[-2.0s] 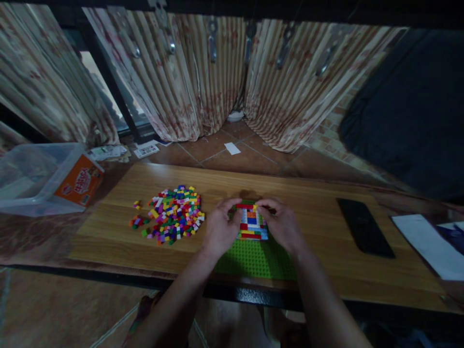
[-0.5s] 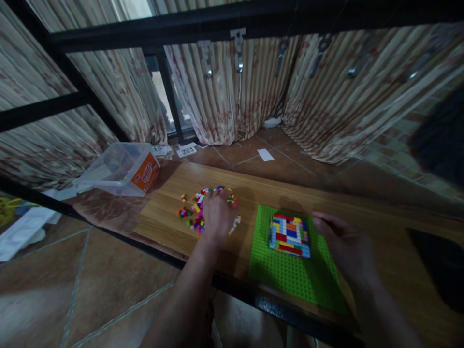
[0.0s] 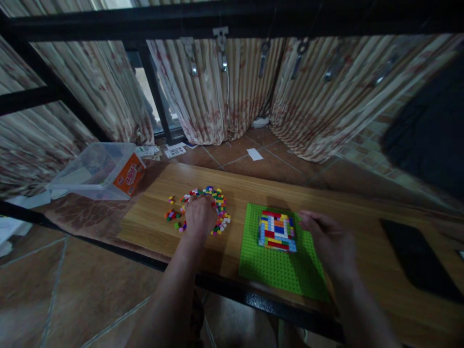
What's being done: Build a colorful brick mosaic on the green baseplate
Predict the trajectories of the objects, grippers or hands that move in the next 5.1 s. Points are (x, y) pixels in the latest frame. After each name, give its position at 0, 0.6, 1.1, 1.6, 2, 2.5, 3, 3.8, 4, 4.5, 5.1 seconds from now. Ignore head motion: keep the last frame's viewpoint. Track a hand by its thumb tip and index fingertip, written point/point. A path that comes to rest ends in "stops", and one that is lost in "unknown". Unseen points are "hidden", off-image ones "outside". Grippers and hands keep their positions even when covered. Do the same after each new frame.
small red brick: hidden (279, 216) (302, 213) (290, 216) (289, 217) (290, 219) (290, 219) (290, 219) hidden hidden hidden
small pink brick: hidden hidden hidden hidden hidden hidden hidden (220, 195) (251, 207) (274, 217) (291, 216)
left hand: (211, 205)/(214, 205) (278, 222)/(282, 216) (264, 213)/(266, 203) (261, 216)/(265, 205) (262, 217)/(266, 207) (235, 203)/(240, 195) (201, 198)/(207, 191) (218, 197)/(222, 196) (250, 210)/(254, 211) (272, 222)/(275, 220) (259, 210)/(263, 205)
right hand: (302, 216)/(299, 214) (283, 219)/(280, 216) (304, 216)/(299, 214) (293, 216)/(285, 216) (292, 217)/(285, 216) (309, 215)/(307, 208) (300, 222)/(298, 218) (297, 220)/(293, 218) (290, 218)/(286, 213) (279, 221)/(270, 218) (290, 218)/(286, 217)

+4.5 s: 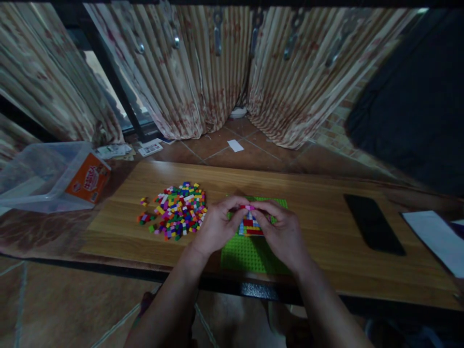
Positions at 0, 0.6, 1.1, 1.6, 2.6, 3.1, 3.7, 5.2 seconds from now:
small pink brick: (249, 207) (265, 204) (268, 202) (242, 205) (240, 205) (239, 205) hidden hidden
left hand: (247, 211)/(251, 209) (235, 202)/(239, 196) (230, 206)/(235, 202) (232, 211)/(241, 209) (234, 213)/(241, 212) (234, 214)/(242, 210) (235, 215)/(241, 209) (236, 206)/(237, 191)
right hand: (254, 210)/(246, 208) (264, 205)/(261, 205) (268, 203)/(264, 201) (246, 208)/(244, 205) (243, 206)/(241, 207) (241, 204)/(242, 205) (241, 200)/(241, 202) (242, 202)/(234, 203)

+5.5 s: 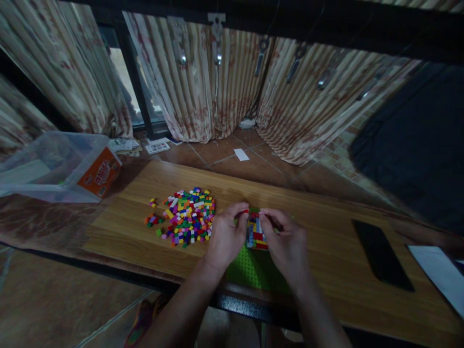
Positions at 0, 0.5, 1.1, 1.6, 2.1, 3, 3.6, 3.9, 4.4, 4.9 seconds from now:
small red brick: (247, 210) (243, 213) hidden hidden hidden (246, 211) (253, 211) (264, 216) (258, 218) (256, 216)
left hand: (246, 214)/(251, 206) (241, 215)/(248, 210) (246, 223)/(254, 222) (245, 223)/(254, 220) (246, 224)/(254, 222) (249, 210)/(251, 206) (252, 213)/(258, 210) (243, 217)/(248, 211) (247, 222)/(253, 214) (249, 225)/(253, 211)

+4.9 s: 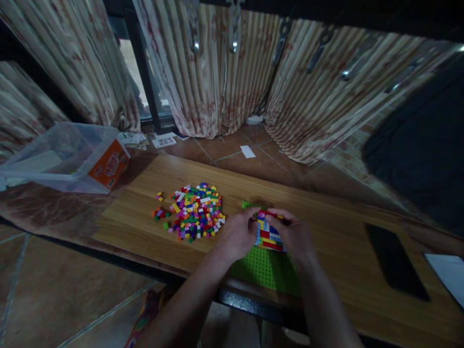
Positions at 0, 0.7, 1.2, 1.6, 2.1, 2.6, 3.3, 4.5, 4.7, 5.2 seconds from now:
white brick: hidden hidden hidden hidden (273, 217) (288, 218) (275, 220) stops
left hand: (256, 223)/(261, 209) (196, 201)/(204, 196) (202, 202)/(204, 199) (210, 196)/(210, 194) (274, 222)/(272, 219) (260, 215)/(261, 215) (264, 215)/(263, 205) (272, 220)/(268, 208) (272, 220)/(270, 210) (271, 221)/(270, 214)
right hand: (265, 214)/(266, 212) (286, 221)/(284, 217) (291, 220)/(288, 218) (297, 218)/(293, 216) (269, 232)/(270, 217) (284, 225)/(283, 213) (273, 227)/(273, 215) stops

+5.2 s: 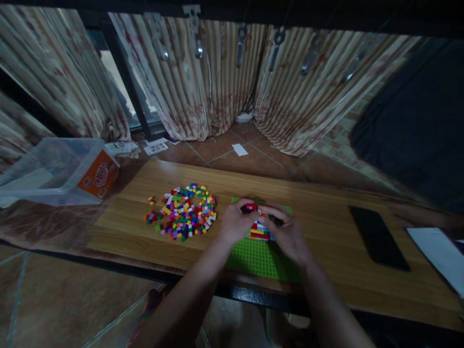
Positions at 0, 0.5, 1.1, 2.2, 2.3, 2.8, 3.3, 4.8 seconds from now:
small yellow brick: hidden hidden hidden (237, 209) (242, 210) (263, 209) (256, 210) (257, 209)
left hand: (258, 214)/(257, 207) (220, 188)/(219, 186) (186, 183)/(186, 184) (238, 210)/(237, 213) (244, 211)/(241, 214) (239, 208)/(240, 211) (240, 210)/(247, 211) (240, 211)/(247, 212)
right hand: (259, 218)/(258, 210) (276, 206)/(273, 203) (217, 221)/(211, 215) (237, 213)/(233, 211) (243, 213)/(238, 212) (267, 210)/(261, 209) (260, 207)/(256, 212) (260, 206)/(259, 209)

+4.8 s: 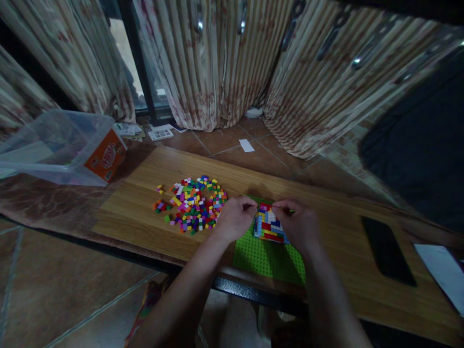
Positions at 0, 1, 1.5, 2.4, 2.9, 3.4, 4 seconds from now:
left hand: (254, 209)/(260, 210) (262, 209)/(264, 209) (271, 211)/(270, 210) (257, 209)/(266, 212) (256, 211)/(265, 214) (256, 213)/(264, 218) (218, 203)/(219, 200)
right hand: (276, 207)/(272, 209) (284, 202)/(279, 202) (272, 209)/(267, 206) (264, 210)/(260, 210) (264, 210)/(260, 211) (265, 213)/(259, 211) (280, 208)/(274, 204)

